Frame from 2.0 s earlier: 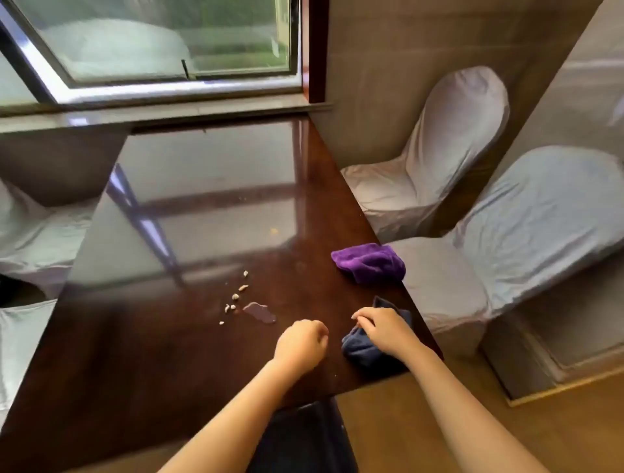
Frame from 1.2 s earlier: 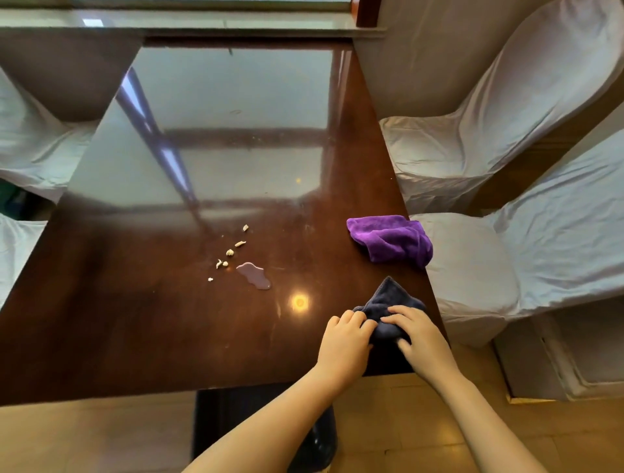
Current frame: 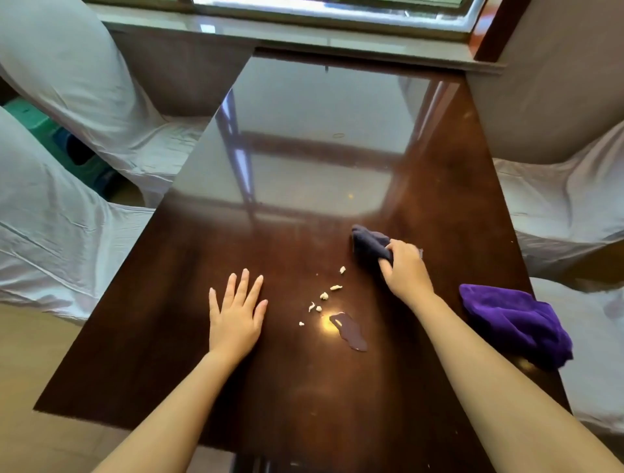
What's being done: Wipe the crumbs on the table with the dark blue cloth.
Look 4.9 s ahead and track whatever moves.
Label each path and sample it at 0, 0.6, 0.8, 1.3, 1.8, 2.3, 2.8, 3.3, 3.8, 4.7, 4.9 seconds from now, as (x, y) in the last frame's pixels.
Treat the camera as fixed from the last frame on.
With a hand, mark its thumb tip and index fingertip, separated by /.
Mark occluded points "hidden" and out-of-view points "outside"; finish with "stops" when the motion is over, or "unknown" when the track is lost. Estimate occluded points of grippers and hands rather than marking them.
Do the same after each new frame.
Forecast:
dark blue cloth: (375, 247) (321, 288) (306, 321) (297, 402) outside outside (299, 455) (311, 470) outside (324, 438) (315, 448)
pale crumbs: (324, 296) (314, 313) hidden hidden hidden hidden (285, 472) stops
left hand: (264, 299)/(257, 275) (261, 300)/(256, 274) (261, 301)/(256, 275) (260, 327)/(256, 299) (267, 348)/(258, 317) stops
right hand: (383, 259)/(387, 251) (328, 295)/(313, 279) (314, 331)/(298, 311) (303, 417)/(281, 400) outside outside/(287, 472) (307, 472)/(301, 444) (304, 445)/(304, 432) outside outside/(306, 439) outside/(297, 453)

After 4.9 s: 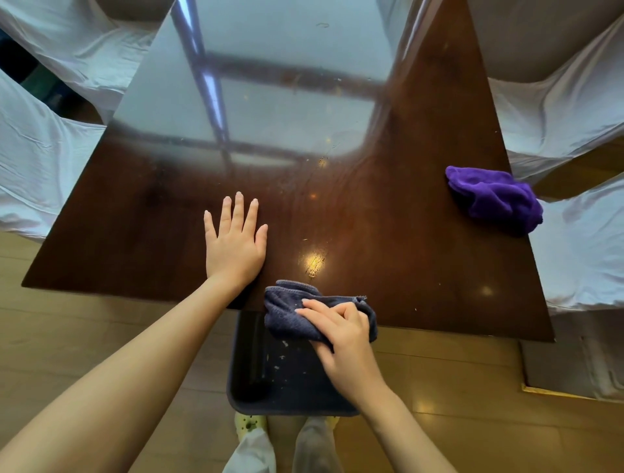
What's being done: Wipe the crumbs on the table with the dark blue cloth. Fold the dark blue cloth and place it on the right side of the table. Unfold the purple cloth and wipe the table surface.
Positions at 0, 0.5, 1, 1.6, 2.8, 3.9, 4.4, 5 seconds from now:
dark blue cloth: (312, 312) (304, 338) (404, 248) (543, 260) (504, 276) stops
purple cloth: (494, 198) (494, 198) (494, 198) (494, 198) (485, 188) (439, 160) (460, 138) (402, 242)
left hand: (262, 226)/(252, 199) (262, 225)/(250, 198) (390, 246)/(399, 227) (536, 249)/(542, 240) (459, 186)/(470, 167) (436, 144)/(429, 130) (433, 98)/(429, 97) (354, 266)/(368, 260)
right hand: (311, 334)/(298, 303) (311, 346)/(299, 322) (403, 243)/(403, 228) (549, 265)/(542, 246) (505, 195)/(502, 178) (474, 138)/(462, 130) (506, 116)/(502, 111) (413, 291)/(412, 281)

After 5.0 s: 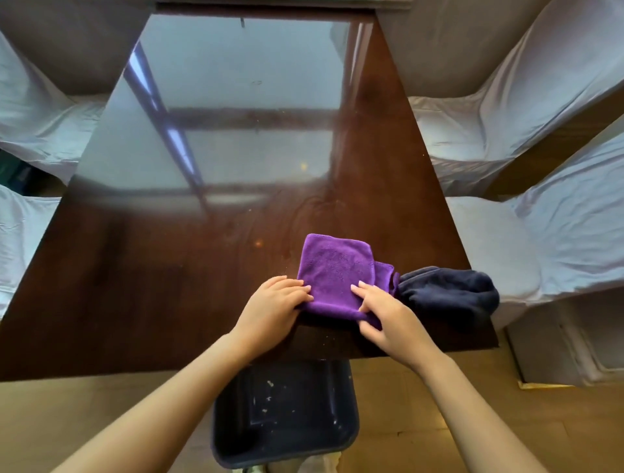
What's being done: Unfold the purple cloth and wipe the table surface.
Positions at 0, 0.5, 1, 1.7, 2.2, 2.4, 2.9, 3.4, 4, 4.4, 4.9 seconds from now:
purple cloth: (341, 277) (331, 300) (271, 304) (315, 195) (249, 220) (300, 214) (295, 171) (250, 265) (340, 285) (257, 315) (252, 303)
left hand: (298, 308)/(311, 300) (244, 286)/(243, 255) (212, 279)/(204, 250) (207, 279)/(188, 249) (209, 280)/(190, 253) (208, 279)/(191, 254) (207, 277)/(191, 254) (201, 278)/(191, 253) (206, 277)/(188, 249) (205, 278)/(188, 249) (143, 307)/(122, 275)
right hand: (356, 323)/(355, 313) (309, 320)/(317, 273) (241, 328)/(250, 282) (289, 191)/(309, 172) (224, 229)/(227, 203) (280, 216)/(282, 191) (273, 171)/(278, 151) (237, 296)/(223, 267) (313, 287)/(326, 258) (232, 333)/(238, 297) (220, 312)/(242, 280)

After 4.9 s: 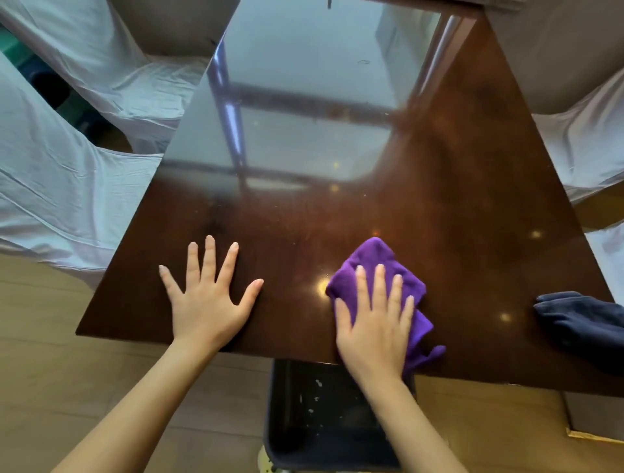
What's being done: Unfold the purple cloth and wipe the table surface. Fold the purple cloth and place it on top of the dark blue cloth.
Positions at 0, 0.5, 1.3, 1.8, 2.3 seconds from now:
purple cloth: (378, 297) (304, 190) (329, 307) (374, 322) (620, 204)
left hand: (258, 281)/(233, 242) (258, 282)/(232, 244) (326, 362)/(328, 293) (350, 365)/(356, 352) (584, 195)/(586, 181)
right hand: (340, 302)/(363, 270) (274, 192)/(284, 168) (324, 364)/(330, 304) (417, 358)/(394, 330) outside

